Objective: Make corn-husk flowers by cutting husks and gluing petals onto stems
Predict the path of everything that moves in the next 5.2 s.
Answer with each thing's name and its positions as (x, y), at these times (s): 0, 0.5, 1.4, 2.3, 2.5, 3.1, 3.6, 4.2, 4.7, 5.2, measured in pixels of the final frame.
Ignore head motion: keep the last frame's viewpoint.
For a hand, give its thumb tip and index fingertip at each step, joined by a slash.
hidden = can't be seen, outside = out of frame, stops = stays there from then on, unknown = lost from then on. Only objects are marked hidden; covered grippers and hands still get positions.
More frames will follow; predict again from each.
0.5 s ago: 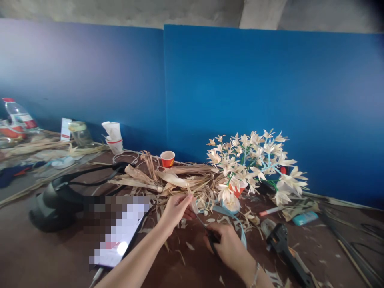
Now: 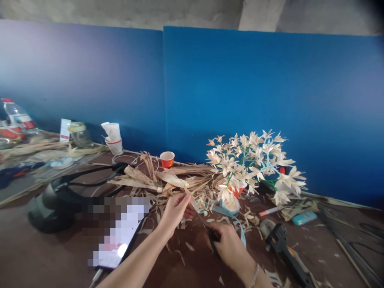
black-handled scissors: (207, 230) (208, 226) (208, 226) (210, 231) (210, 231) (214, 231) (217, 232) (204, 229) (167, 249) (200, 231)
small corn-husk petal piece: (191, 199) (191, 200) (194, 201) (192, 194) (193, 196) (192, 197) (190, 194) (177, 185) (175, 186) (179, 190)
left hand: (192, 193)/(194, 200) (194, 195)/(192, 201) (194, 196)/(194, 203) (195, 197)/(194, 205) (196, 198)/(196, 207) (195, 197)/(194, 208) (192, 198)/(192, 203) (177, 186)/(177, 191) (174, 185)/(174, 189) (181, 188)/(180, 194)
right hand: (210, 237)/(208, 243) (208, 234)/(207, 240) (208, 234)/(207, 239) (205, 240)/(208, 243) (205, 240)/(208, 242) (209, 241)/(212, 242) (208, 236)/(207, 231) (210, 237)/(200, 223) (184, 262)/(170, 249) (197, 235)/(193, 225)

